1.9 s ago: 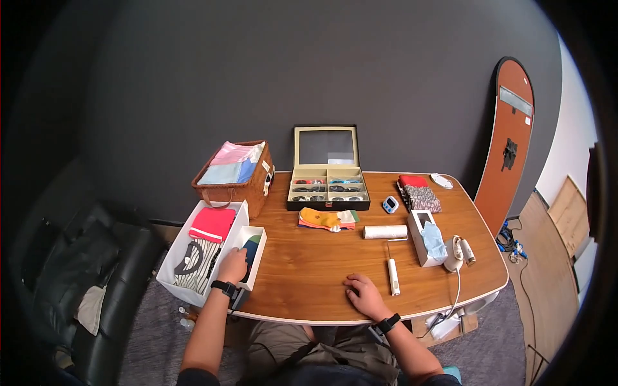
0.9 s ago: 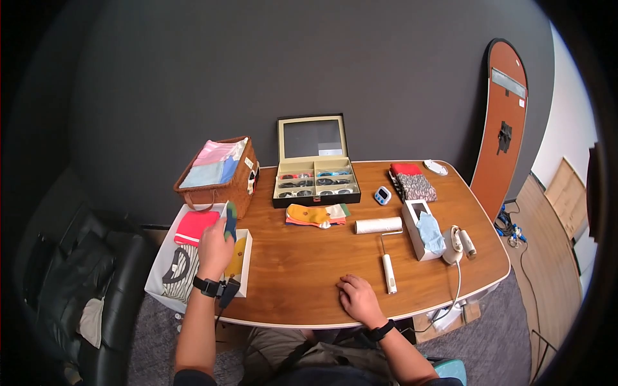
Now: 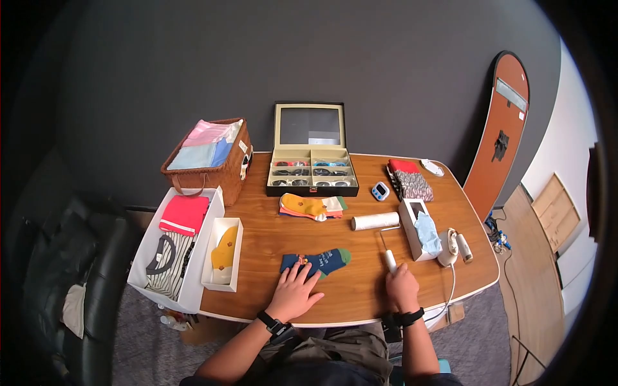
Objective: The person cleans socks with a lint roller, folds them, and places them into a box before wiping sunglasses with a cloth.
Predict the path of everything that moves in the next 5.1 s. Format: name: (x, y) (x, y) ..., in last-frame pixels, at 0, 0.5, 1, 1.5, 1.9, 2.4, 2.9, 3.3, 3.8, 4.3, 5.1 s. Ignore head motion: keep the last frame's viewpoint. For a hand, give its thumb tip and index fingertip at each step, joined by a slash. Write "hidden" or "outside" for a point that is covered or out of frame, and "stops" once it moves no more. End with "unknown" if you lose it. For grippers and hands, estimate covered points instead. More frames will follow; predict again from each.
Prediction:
white lint roller: (376, 222) (386, 238) (344, 261) (317, 272) (329, 272) (333, 275) (316, 274) (339, 275) (321, 276) (330, 275) (346, 275)
left hand: (321, 293)/(318, 274) (308, 285)/(307, 283) (303, 282)/(301, 274) stops
right hand: (390, 275)/(400, 272) (425, 238)/(426, 237) (390, 250)/(387, 251) (368, 258)/(359, 262) (378, 258)/(368, 260) (381, 261)/(372, 263) (373, 267)/(365, 265) (410, 258)/(403, 258) (399, 260)/(390, 262) (408, 257)/(403, 258) (418, 252)/(414, 253)

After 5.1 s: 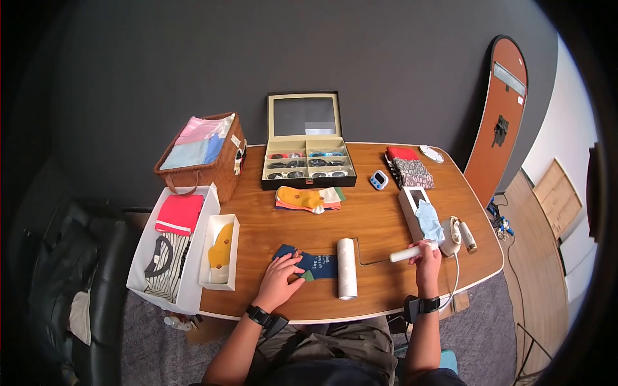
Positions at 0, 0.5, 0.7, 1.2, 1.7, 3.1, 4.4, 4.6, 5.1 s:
white lint roller: (347, 268) (345, 268) (321, 269) (320, 269) (316, 269) (309, 264) (291, 256) (286, 252) (285, 250)
right hand: (420, 242)/(416, 244) (419, 242)/(413, 245) (399, 246)/(395, 248) (399, 244)/(394, 247) (397, 247)/(392, 250) (392, 254)/(388, 255) (325, 293)/(325, 284) (323, 287)/(322, 280) (329, 293)/(331, 283)

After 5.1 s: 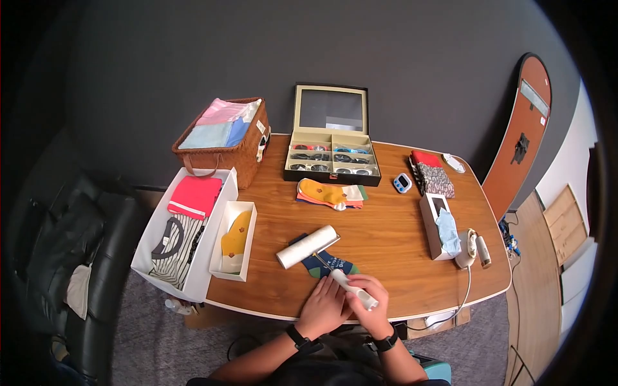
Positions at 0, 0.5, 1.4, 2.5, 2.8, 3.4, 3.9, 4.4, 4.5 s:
white lint roller: (307, 246) (319, 265) (308, 257) (296, 243) (313, 262) (297, 245) (291, 242) (296, 247) (304, 255)
right hand: (347, 294)/(350, 285) (370, 317)/(371, 301) (356, 307)/(350, 289) (345, 299)/(341, 284) (364, 310)/(358, 294) (350, 299)/(345, 281) (346, 292)/(338, 276) (350, 293)/(345, 279) (360, 300)/(353, 284)

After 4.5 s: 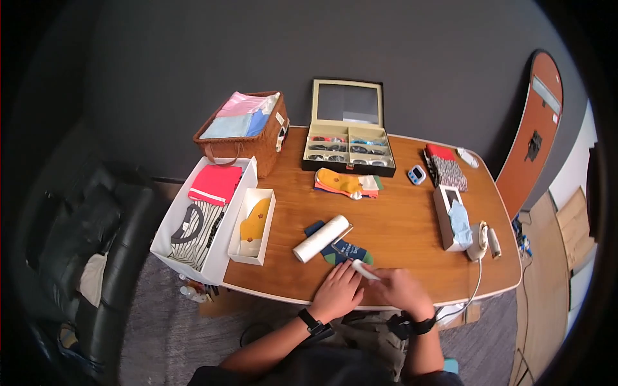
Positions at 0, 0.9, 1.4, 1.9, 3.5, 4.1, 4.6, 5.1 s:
white lint roller: (321, 238) (355, 260) (345, 260) (345, 259) (368, 261) (352, 258) (354, 254) (343, 256)
left hand: (362, 289)/(361, 273) (320, 262)/(324, 243) unknown
right hand: (373, 283)/(367, 268) (437, 236)/(433, 245) (444, 236)/(437, 251) (444, 238)/(438, 253) (454, 245)/(450, 251) (403, 281)/(416, 281) (406, 247)/(413, 258) (396, 246)/(404, 256)

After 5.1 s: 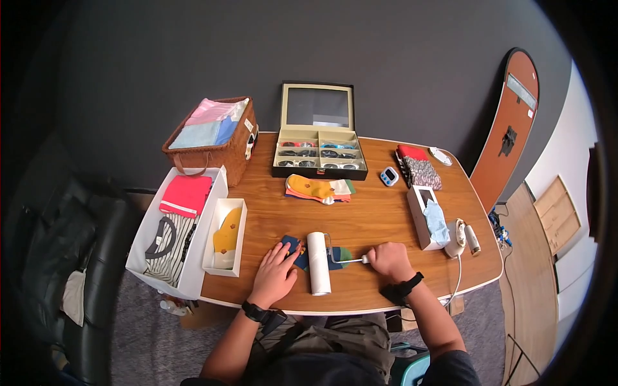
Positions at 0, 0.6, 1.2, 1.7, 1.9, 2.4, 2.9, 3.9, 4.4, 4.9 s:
white lint roller: (319, 262) (373, 257) (380, 201) (383, 203) (383, 203) (382, 202) (350, 226) (329, 253) (338, 254) (334, 254)
right hand: (372, 249)/(381, 258) (421, 256)/(428, 269) (399, 243)/(403, 242) (349, 266)/(345, 256) (347, 262)/(347, 256) (395, 243)/(404, 234) (395, 258)/(406, 255) (421, 227)/(416, 237) (418, 227)/(421, 238) (410, 220)/(414, 231)

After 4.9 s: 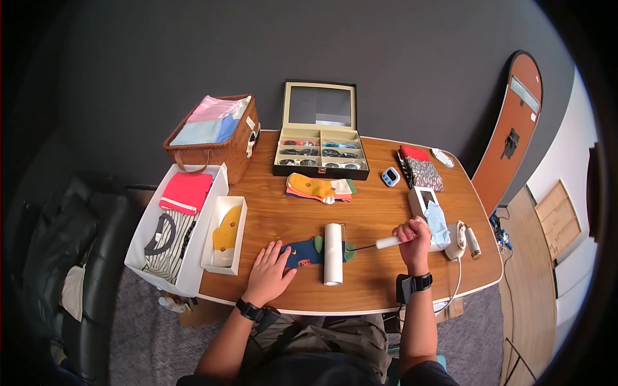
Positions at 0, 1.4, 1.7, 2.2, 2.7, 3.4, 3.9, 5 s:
navy socks with green toe and heel: hidden (316, 251) (315, 250) (305, 252) (312, 250) (306, 249) (320, 247) (335, 250)
white lint roller: (333, 254) (354, 259) (352, 262) (325, 253) (340, 250) (326, 242) (380, 249) (335, 232)
right hand: (410, 221)/(414, 232) (434, 248)/(434, 259) (430, 250)/(430, 261) (404, 232)/(404, 244) (420, 243)/(420, 255) (415, 235)/(415, 248) (467, 243)/(465, 253) (393, 254)/(397, 261)

